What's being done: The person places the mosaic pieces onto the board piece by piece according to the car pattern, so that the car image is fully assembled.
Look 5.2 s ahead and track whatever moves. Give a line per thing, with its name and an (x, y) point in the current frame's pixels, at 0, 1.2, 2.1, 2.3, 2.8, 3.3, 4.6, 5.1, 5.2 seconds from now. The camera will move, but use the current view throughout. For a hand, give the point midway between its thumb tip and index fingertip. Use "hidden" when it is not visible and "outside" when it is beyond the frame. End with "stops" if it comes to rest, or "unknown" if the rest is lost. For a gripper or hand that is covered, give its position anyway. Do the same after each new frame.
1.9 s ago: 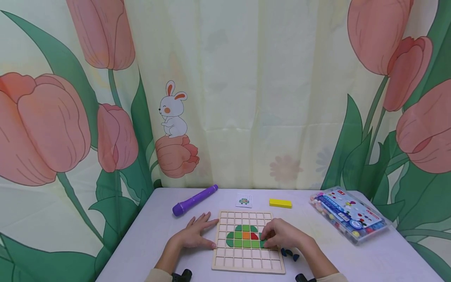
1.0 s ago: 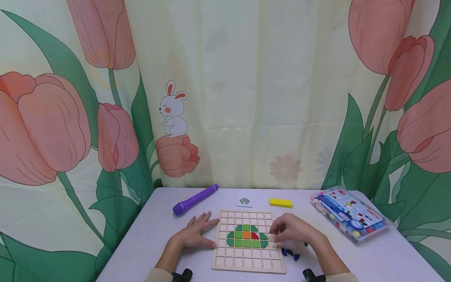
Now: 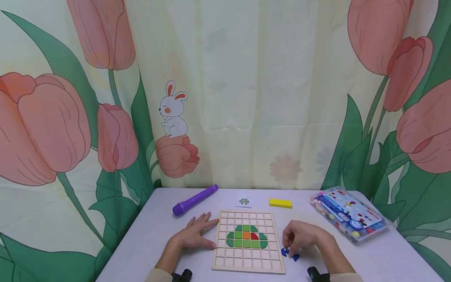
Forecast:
blue semicircle mosaic piece: (288, 251) (283, 239) (264, 227) (257, 228) (242, 231) (238, 242) (236, 252) stops
right hand: (290, 252) (286, 241) (264, 228) (259, 228) (245, 231) (240, 241) (238, 254) (238, 253) (239, 250)

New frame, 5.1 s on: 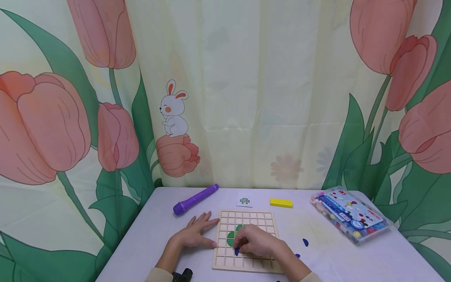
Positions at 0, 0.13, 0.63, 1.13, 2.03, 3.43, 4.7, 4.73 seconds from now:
blue semicircle mosaic piece: (306, 242) (306, 242) (306, 242) (306, 242) (306, 242) (303, 240) (273, 225) (272, 225)
right hand: (238, 253) (239, 250) (254, 233) (271, 226) (294, 234) (306, 242) (274, 224) (274, 224)

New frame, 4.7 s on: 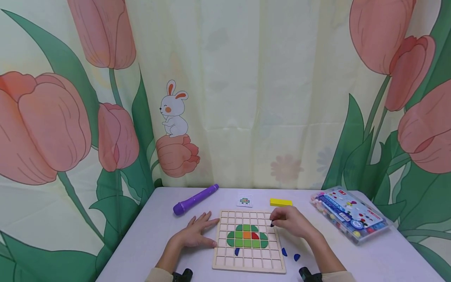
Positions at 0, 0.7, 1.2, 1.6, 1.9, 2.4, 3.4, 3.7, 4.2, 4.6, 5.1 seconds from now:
blue semicircle mosaic piece: (272, 225) (251, 232) (242, 242) (240, 251) stops
right hand: (274, 223) (254, 231) (244, 241) (242, 250) (242, 252) (241, 253) (252, 237) (263, 230) (278, 234) (285, 245) (287, 252)

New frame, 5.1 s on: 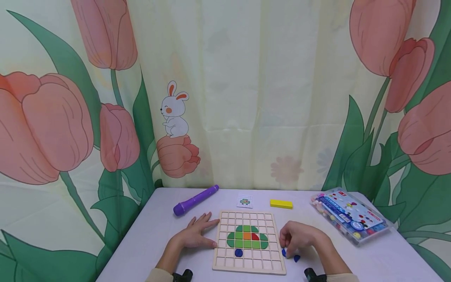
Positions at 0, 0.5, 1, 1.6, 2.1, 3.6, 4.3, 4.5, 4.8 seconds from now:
blue semicircle mosaic piece: (284, 252) (284, 251) (283, 249) (272, 238) (260, 238) (255, 254) stops
right hand: (287, 253) (287, 252) (286, 249) (273, 237) (261, 237) (256, 253) (258, 250) (263, 244) (272, 238)

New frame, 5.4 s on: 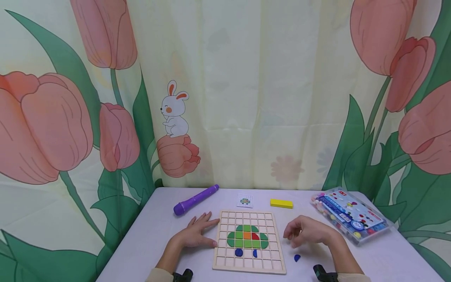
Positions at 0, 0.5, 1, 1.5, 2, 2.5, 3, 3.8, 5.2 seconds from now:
blue semicircle mosaic piece: (297, 258) (297, 258) (296, 257) (291, 251) (288, 248) (284, 245) (281, 237) (271, 232) (258, 252)
right hand: (290, 243) (297, 250) (298, 256) (295, 253) (292, 250) (288, 247) (284, 241) (270, 237) (259, 251)

